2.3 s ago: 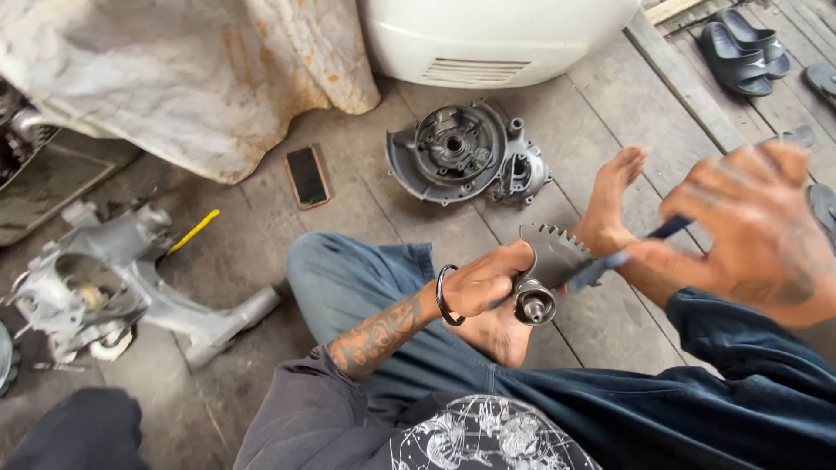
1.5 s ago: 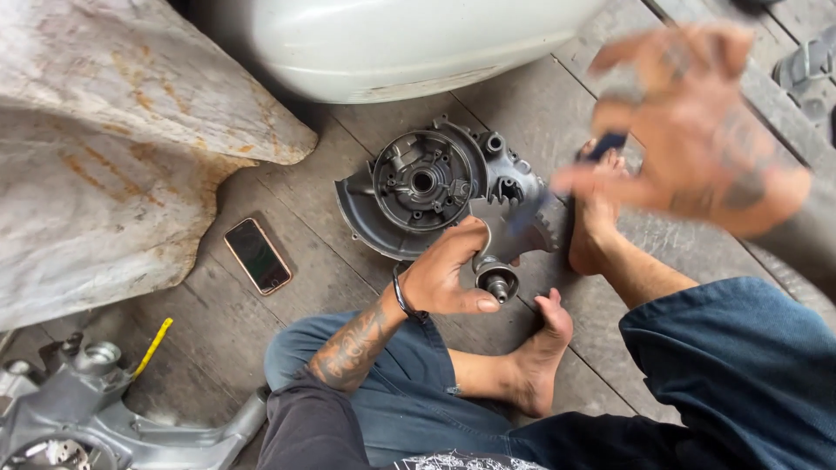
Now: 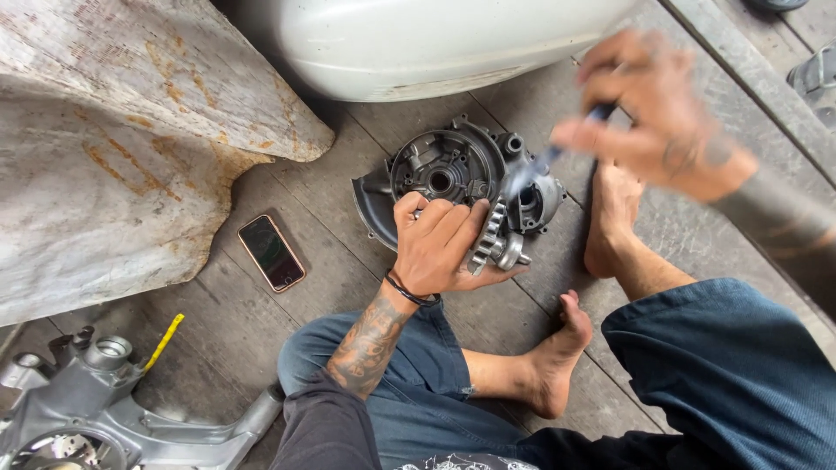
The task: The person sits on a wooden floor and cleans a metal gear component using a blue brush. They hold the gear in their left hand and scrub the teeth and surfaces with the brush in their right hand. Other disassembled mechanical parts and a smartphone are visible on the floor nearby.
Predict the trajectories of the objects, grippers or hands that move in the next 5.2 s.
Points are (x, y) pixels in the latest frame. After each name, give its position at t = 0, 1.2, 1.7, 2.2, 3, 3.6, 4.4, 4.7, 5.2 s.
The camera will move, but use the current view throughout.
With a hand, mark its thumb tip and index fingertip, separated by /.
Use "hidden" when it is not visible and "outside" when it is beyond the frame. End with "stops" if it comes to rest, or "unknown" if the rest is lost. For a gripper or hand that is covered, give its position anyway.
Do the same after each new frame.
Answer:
metal sector gear with shaft: (495, 240) (484, 259) (487, 238) (488, 215) (485, 210) (487, 214) (494, 214) stops
blue brush: (551, 154) (536, 175) (559, 186) (605, 162) (595, 182) (599, 179) (615, 149) (608, 151) (567, 179)
left hand: (528, 272)/(480, 207) (518, 325)/(501, 238) (511, 299)/(508, 231) (529, 286)/(507, 215) (514, 270)/(500, 233) (515, 269)/(500, 240) (523, 263)/(500, 240) (519, 261)/(505, 237) (514, 259)/(523, 217)
right hand: (558, 142)/(591, 134) (549, 171)/(583, 133) (550, 168)/(584, 142) (595, 141)/(604, 146) (557, 167)/(585, 147) (565, 174)/(585, 148) (597, 164)/(594, 142) (585, 172)/(594, 139) (576, 161)/(611, 141)

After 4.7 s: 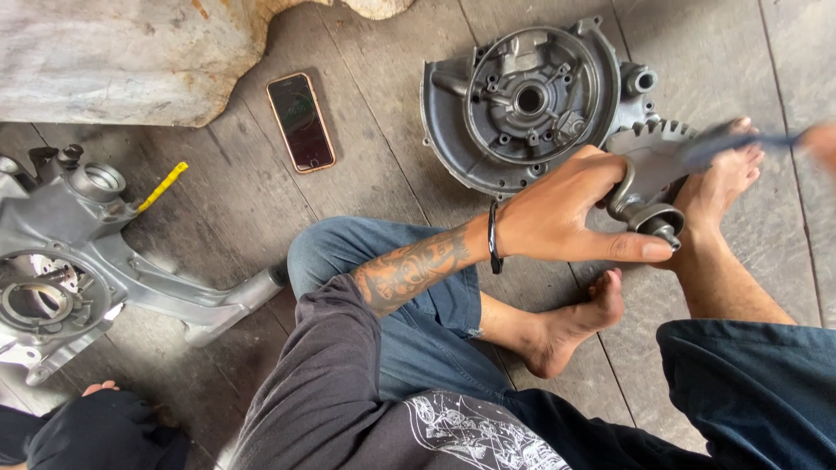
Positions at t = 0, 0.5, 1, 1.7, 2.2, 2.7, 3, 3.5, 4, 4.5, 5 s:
metal sector gear with shaft: (645, 175) (650, 178) (647, 179) (645, 190) (649, 206) (636, 197) (636, 206) (645, 228) (650, 223) (643, 194) (634, 211)
blue brush: (755, 140) (714, 158) (687, 171) (788, 116) (755, 139) (749, 170) (749, 185) (741, 186) (787, 123) outside (772, 135)
left hand: (662, 248)/(636, 208) (662, 246)/(672, 191) (652, 245)/(662, 180) (632, 255)/(628, 213) (636, 273)/(655, 219) (620, 270)/(604, 218) (621, 282)/(613, 231) (628, 298)/(652, 235) (646, 297)/(692, 209) (651, 242)/(660, 142) (652, 234)/(660, 154)
right hand: (708, 155)/(747, 118) (746, 141)/(805, 131) (722, 150)/(788, 131) (792, 116)/(824, 123) (794, 134)/(807, 132) (796, 155)/(828, 138) (779, 180)/(804, 167) (795, 162)/(835, 142) (809, 121)/outside outside (815, 119)/(818, 136)

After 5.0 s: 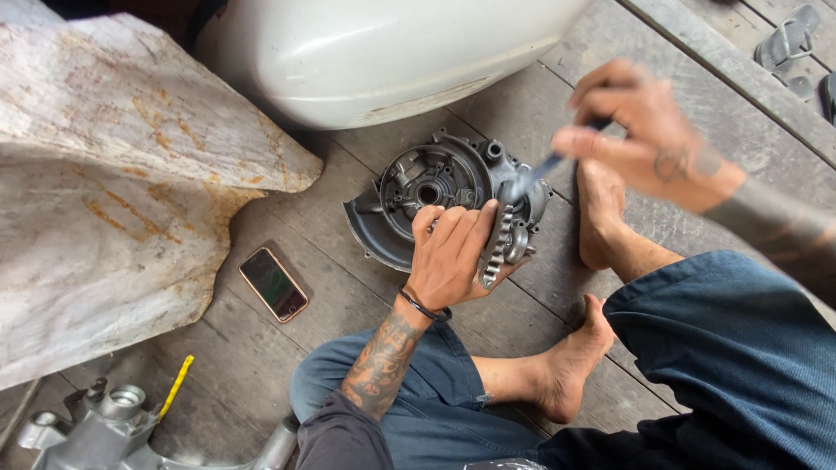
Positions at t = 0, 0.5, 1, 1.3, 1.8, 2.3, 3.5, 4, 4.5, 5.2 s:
metal sector gear with shaft: (503, 244) (498, 259) (502, 255) (488, 246) (476, 253) (476, 248) (487, 223) (505, 230) (499, 226) (505, 224)
blue brush: (553, 161) (554, 201) (555, 175) (557, 184) (560, 165) (541, 183) (543, 180) (551, 205) (553, 196) (546, 214)
left hand: (527, 254)/(493, 201) (517, 265)/(496, 223) (489, 236)/(494, 217) (477, 231)/(476, 222) (510, 267)/(476, 227) (524, 286)/(490, 226) (526, 286)/(501, 214) (533, 284)/(495, 202) (530, 275)/(488, 196) (529, 272)/(489, 200)
right hand: (559, 144)/(583, 148) (565, 178)/(581, 159) (568, 149)/(594, 145) (568, 155)/(588, 156) (558, 165)/(581, 153) (535, 199)/(562, 162) (541, 180)/(571, 167) (554, 198)/(581, 180) (550, 200)/(579, 176) (545, 213)/(571, 180)

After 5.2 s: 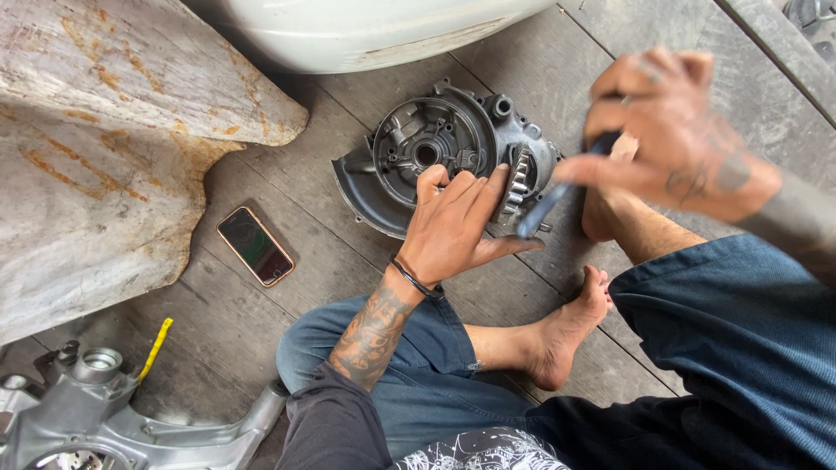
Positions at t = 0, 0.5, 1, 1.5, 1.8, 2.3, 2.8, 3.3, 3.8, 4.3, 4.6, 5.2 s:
metal sector gear with shaft: (517, 196) (517, 195) (517, 194) (516, 197) (503, 196) (498, 207) (470, 229) (470, 199) (469, 191) (488, 198) (496, 206) (501, 222)
blue brush: (563, 187) (566, 178) (573, 170) (580, 151) (564, 181) (563, 191) (571, 158) (578, 155) (573, 176) (585, 182) (560, 179) (539, 194)
left hand: (539, 249)/(502, 168) (542, 247)/(503, 169) (543, 249)/(502, 168) (540, 243)/(498, 166) (531, 225)/(493, 161) (540, 242)/(495, 173) (526, 253)/(483, 200) (516, 247)/(488, 171) (497, 210)/(493, 172) (494, 231)/(467, 251) (507, 257)/(483, 250) (528, 271)/(531, 216)
right hand: (563, 186)/(593, 149) (563, 185)/(592, 148) (571, 179)/(596, 148) (585, 144)/(617, 122) (573, 156)/(599, 147) (578, 155)/(605, 150) (578, 136)/(594, 149) (580, 139)/(600, 142) (583, 159)/(621, 124) (606, 139)/(630, 122) (575, 156)/(614, 129) (546, 172)/(590, 139)

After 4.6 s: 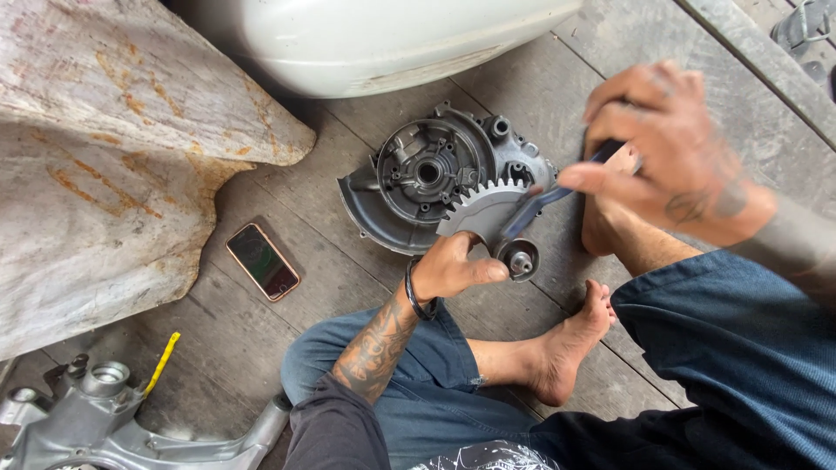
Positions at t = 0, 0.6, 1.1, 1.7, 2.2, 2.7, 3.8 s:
metal sector gear with shaft: (495, 222) (500, 236) (494, 241) (503, 255) (505, 243) (497, 230) (477, 245)
blue brush: (554, 195) (535, 209) (548, 179) (542, 207) (545, 174) (568, 139) (567, 166)
left hand: (507, 270)/(484, 264) (526, 282)/(528, 230) (505, 277)/(534, 227) (512, 295)/(525, 252) (526, 276)/(510, 216) (527, 258)/(504, 190) (481, 280)/(496, 247)
right hand: (566, 173)/(604, 147) (540, 187)/(581, 156) (555, 162)/(597, 126) (553, 184)/(586, 149) (545, 167)/(590, 139) (565, 135)/(598, 132) (575, 164)/(602, 141)

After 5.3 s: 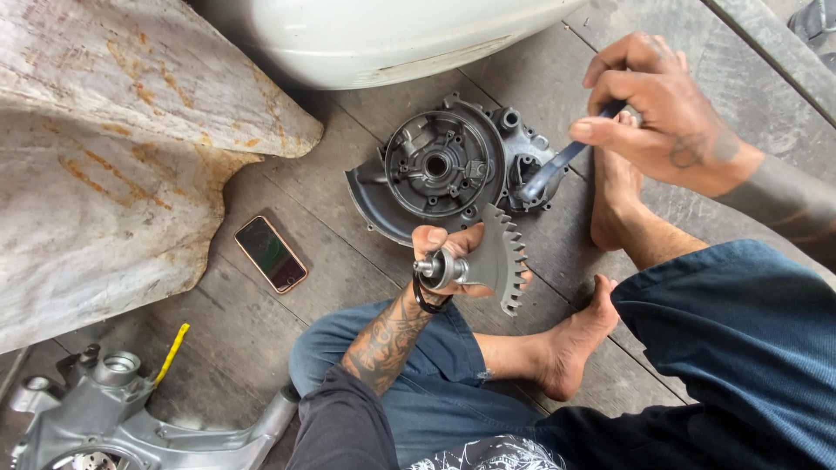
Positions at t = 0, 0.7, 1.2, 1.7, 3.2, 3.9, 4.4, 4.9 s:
metal sector gear with shaft: (485, 264) (498, 271) (503, 274) (493, 270) (497, 250) (519, 241) (523, 247) (522, 261)
blue brush: (571, 150) (557, 186) (550, 204) (560, 200) (581, 217) (592, 178) (581, 170) (570, 208)
left hand: (438, 242)/(479, 250) (466, 257)/(470, 257) (472, 264)/(469, 262) (459, 254)/(461, 255) (501, 266)/(473, 253) (509, 249)/(530, 259) (517, 259)/(484, 258) (521, 292)/(510, 271)
right hand: (568, 150)/(589, 134) (561, 165)/(577, 164) (557, 173)/(571, 171) (571, 171)/(586, 159) (584, 210)/(613, 172) (582, 193)/(624, 148) (577, 179)/(623, 136) (573, 185)/(591, 178)

